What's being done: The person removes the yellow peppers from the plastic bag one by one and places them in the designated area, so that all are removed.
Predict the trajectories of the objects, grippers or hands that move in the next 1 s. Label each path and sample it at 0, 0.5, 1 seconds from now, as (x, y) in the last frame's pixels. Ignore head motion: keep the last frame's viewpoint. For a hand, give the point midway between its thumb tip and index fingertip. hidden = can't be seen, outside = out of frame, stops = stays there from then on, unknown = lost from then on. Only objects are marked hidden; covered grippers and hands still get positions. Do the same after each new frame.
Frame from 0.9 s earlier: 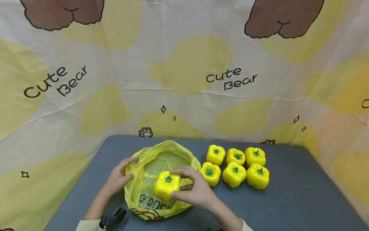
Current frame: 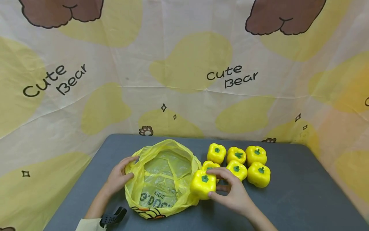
yellow bell pepper: (204, 184) (211, 192) (212, 195)
right hand: (205, 183) (213, 190) (213, 193)

